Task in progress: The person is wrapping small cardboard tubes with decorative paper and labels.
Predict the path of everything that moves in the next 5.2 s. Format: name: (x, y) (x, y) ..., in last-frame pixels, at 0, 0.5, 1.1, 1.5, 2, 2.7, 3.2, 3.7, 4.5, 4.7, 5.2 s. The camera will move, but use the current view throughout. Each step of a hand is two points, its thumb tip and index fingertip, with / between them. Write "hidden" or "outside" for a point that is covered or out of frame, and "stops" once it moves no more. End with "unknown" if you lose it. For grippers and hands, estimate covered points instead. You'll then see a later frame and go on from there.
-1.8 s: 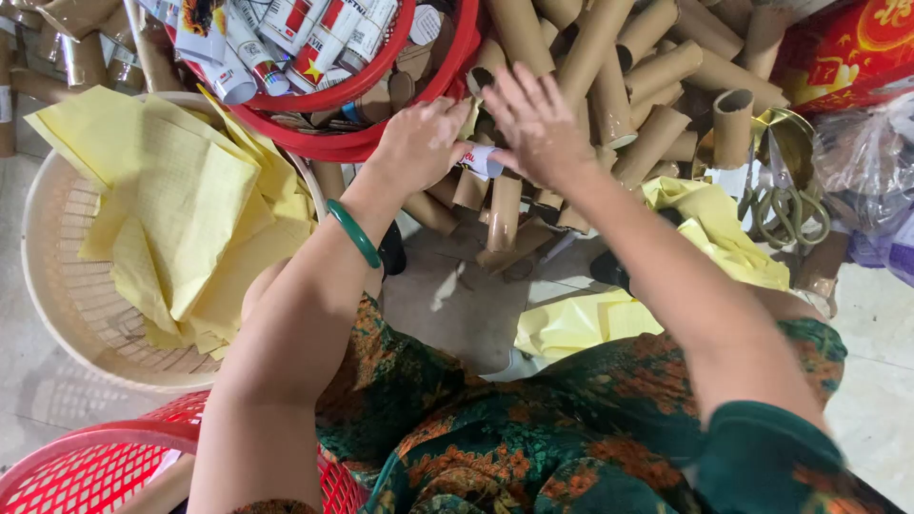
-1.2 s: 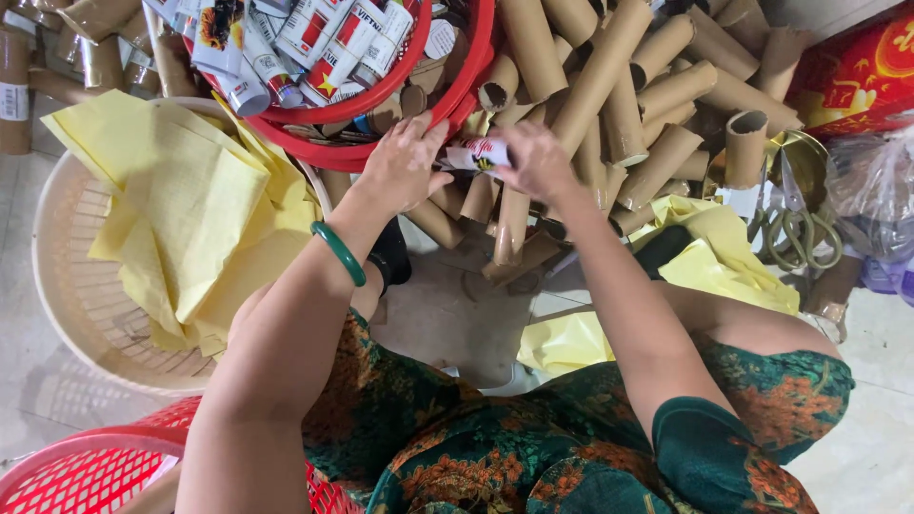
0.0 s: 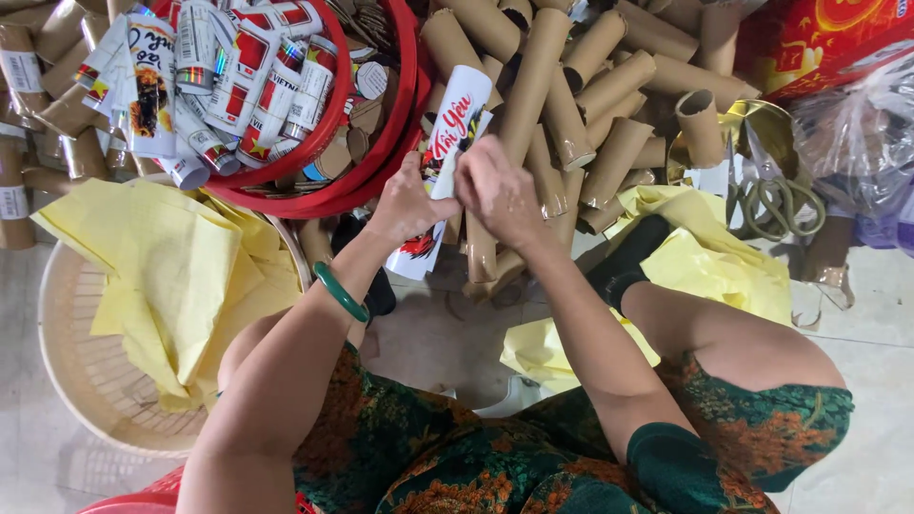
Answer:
rolled white printed Viet Nam decal: (440, 168) (470, 201) (363, 131) (292, 130) (389, 144) (489, 152) (482, 161) (478, 164) (492, 126) (471, 117) (496, 121)
white barcode label: (446, 176) (477, 207) (367, 133) (299, 124) (393, 153) (497, 163) (491, 172) (489, 174) (527, 134) stops
left hand: (457, 204)/(426, 165) (474, 241)/(447, 177) (386, 157)/(365, 137) (319, 143)/(302, 123) (403, 173)/(397, 141) (503, 183)/(508, 156) (493, 187)/(495, 158) (492, 184)/(494, 159) (513, 161)/(500, 129) (495, 142)/(439, 83) (502, 150)/(526, 112)
right hand: (459, 174)/(466, 168) (579, 105)/(586, 104) (438, 123)/(436, 116) (378, 97)/(372, 73) (410, 154)/(405, 131) (527, 158)/(532, 154) (528, 165)/(527, 169) (527, 164)/(529, 163) (551, 138)/(547, 141) (554, 139)/(550, 141) (541, 140)/(537, 144)

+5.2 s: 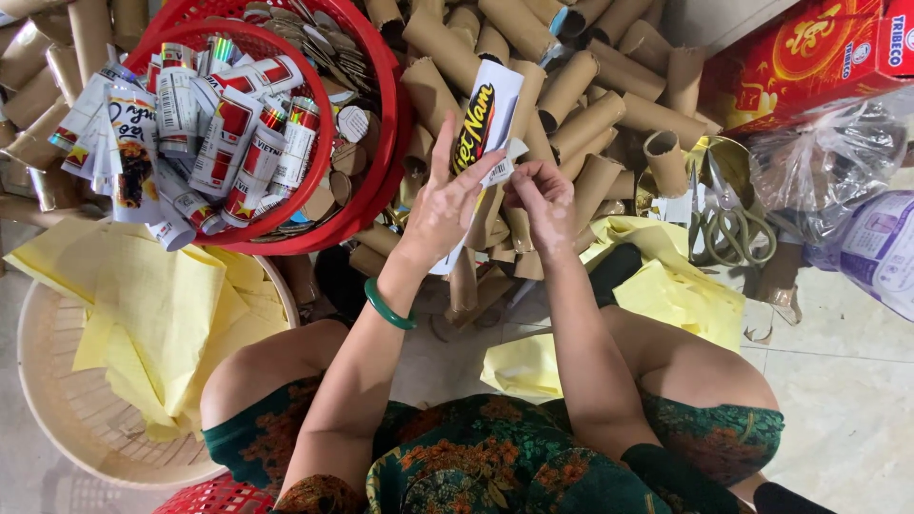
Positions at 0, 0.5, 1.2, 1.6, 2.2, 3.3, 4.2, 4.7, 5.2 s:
rolled white printed Viet Nam decal: (470, 160) (471, 155) (474, 152) (473, 153) (411, 154) (454, 170) (460, 177) (454, 174) (464, 157)
white barcode label: (501, 166) (509, 157) (508, 165) (510, 168) (476, 158) (510, 179) (510, 177) (511, 177) (510, 160)
white label backing paper: hidden hidden hidden hidden (588, 156) (547, 125) stops
left hand: (478, 188)/(501, 154) (480, 189)/(496, 172) (489, 189)/(487, 182) (488, 191)/(485, 181) (434, 167)/(430, 161) (471, 208)/(469, 187) (493, 220)/(470, 183) (491, 214)/(464, 183) (506, 211)/(478, 173)
right hand: (517, 174)/(514, 176) (517, 176)/(513, 176) (502, 184)/(505, 182) (499, 184)/(502, 178) (624, 176)/(629, 176) (540, 176)/(541, 167) (536, 176)/(541, 166) (537, 179)/(549, 164) (530, 159)/(548, 141)

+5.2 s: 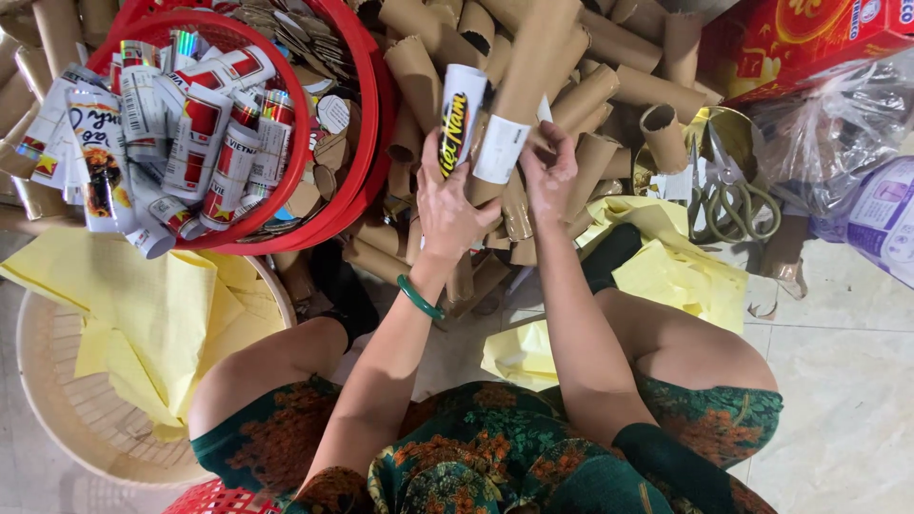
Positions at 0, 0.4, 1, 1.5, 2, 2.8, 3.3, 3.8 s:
rolled white printed Viet Nam decal: (451, 147) (453, 150) (424, 151) (368, 188) (271, 200) (138, 263) outside outside
white barcode label: (500, 148) (510, 142) (482, 121) stops
long cardboard tube: (523, 86) (531, 78) (492, 91) stops
left hand: (497, 202)/(467, 164) (494, 207)/(471, 165) (436, 175)/(385, 127) (387, 185)/(394, 155) (203, 152)/(225, 122) (138, 248)/(150, 217) outside outside
right hand: (523, 146)/(541, 127) (491, 134)/(509, 118) (440, 174)/(447, 143) (414, 234)/(414, 194) (410, 284)/(391, 272) (330, 370)/(296, 298) (209, 293)/(188, 276) (210, 250)/(202, 231)

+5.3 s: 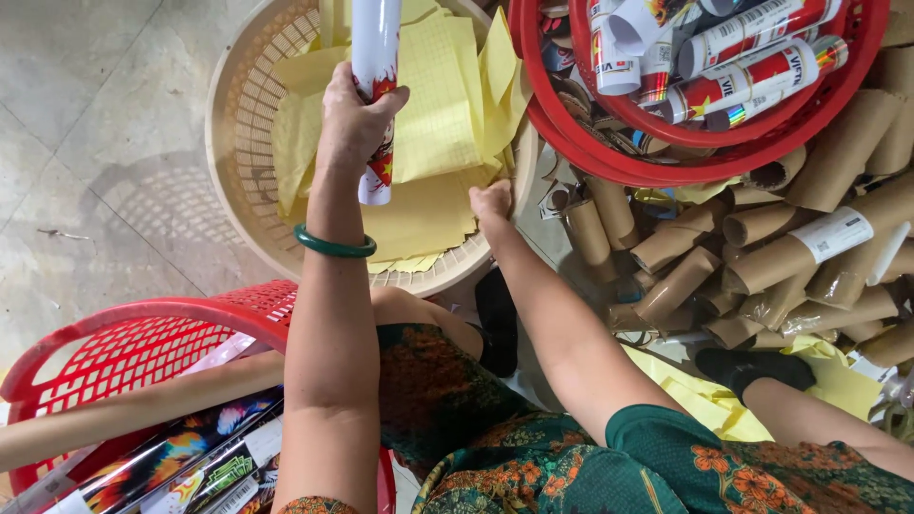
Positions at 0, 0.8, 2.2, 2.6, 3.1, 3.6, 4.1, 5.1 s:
rolled white printed Viet Nam decal: (376, 89) (424, 83) outside outside outside outside outside (814, 341)
long yellow grid paper sheet: (478, 136) (523, 163) (857, 322) (857, 322) (884, 324) (908, 324) outside (865, 469)
yellow paper piece with curved edge: hidden (538, 137) outside outside stops
left hand: (404, 91)/(376, 77) (457, 91)/(431, 63) outside outside outside outside outside (825, 377)/(829, 316)
right hand: (476, 191)/(491, 189) (556, 183)/(545, 178) outside (785, 320)/(867, 294) (843, 312)/(861, 308) outside outside (854, 403)/(848, 387)

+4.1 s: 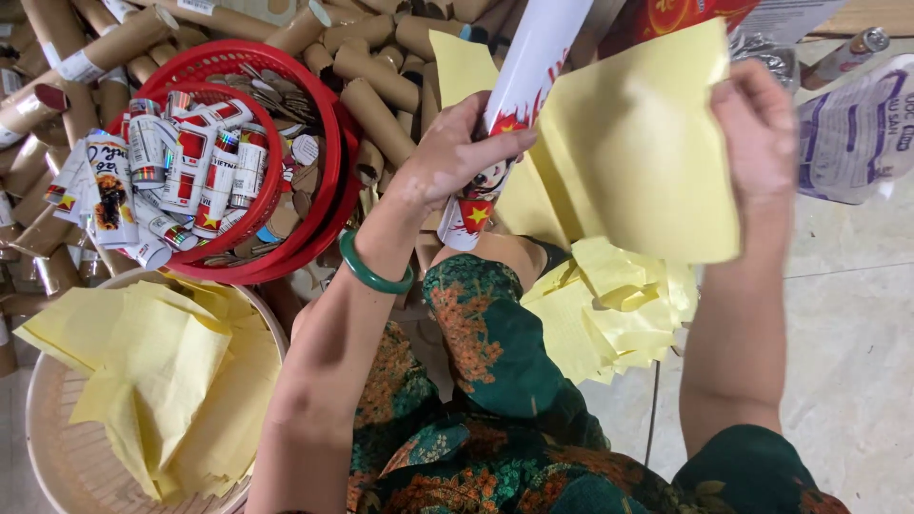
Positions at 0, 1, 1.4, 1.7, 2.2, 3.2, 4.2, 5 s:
rolled white printed Viet Nam decal: (511, 114) (338, 261) (365, 274) (382, 276) (400, 265) (251, 224) (345, 338) (399, 270)
long yellow grid paper sheet: (628, 150) (462, 280) (469, 301) (478, 307) (491, 306) (427, 329) (386, 352) (420, 311)
left hand: (528, 139)/(516, 111) (351, 276)/(344, 237) (393, 303)/(385, 258) (409, 305)/(408, 262) (427, 298)/(427, 254) (308, 323)/(302, 307) (386, 353)/(342, 304) (414, 292)/(407, 254)
right hand: (720, 87)/(715, 88) (386, 268)/(386, 260) (404, 297)/(407, 278) (416, 312)/(424, 278) (435, 317)/(451, 275) (486, 271)/(473, 198) (540, 269)/(529, 259) (527, 204)/(532, 216)

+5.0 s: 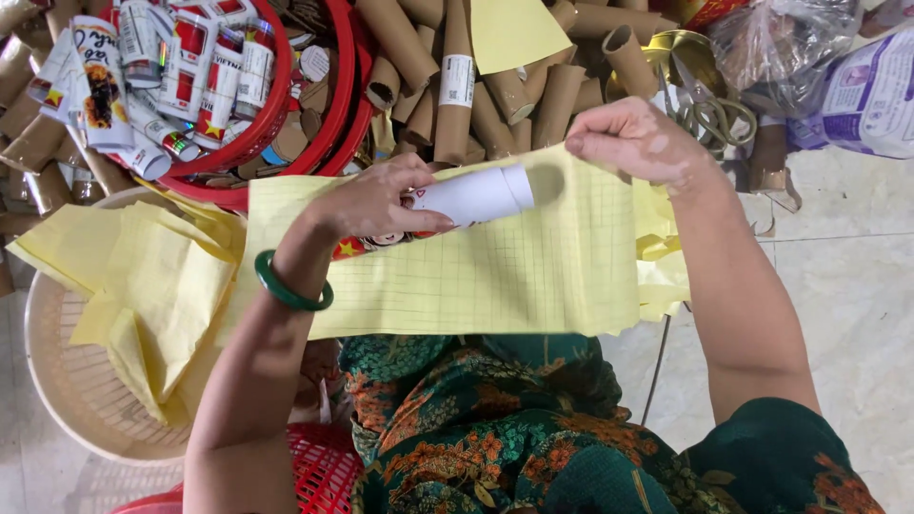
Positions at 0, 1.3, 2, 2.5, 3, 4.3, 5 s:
rolled white printed Viet Nam decal: (428, 208) (413, 209) (443, 261) (428, 260) (439, 276) hidden hidden
long yellow grid paper sheet: (446, 254) (423, 222) (435, 211) (415, 209) (417, 240) (412, 257) (405, 234)
left hand: (445, 230)/(437, 194) (456, 222)/(411, 167) (483, 304)/(468, 246) (446, 281)/(447, 229) (456, 297)/(443, 255) (401, 282)/(389, 245) (405, 273)/(374, 213)
right hand: (571, 145)/(574, 159) (558, 175)/(554, 160) (579, 156)/(569, 133) (499, 269)/(504, 216) (492, 245)/(498, 236) (431, 274)/(435, 238) (441, 236)/(423, 213)

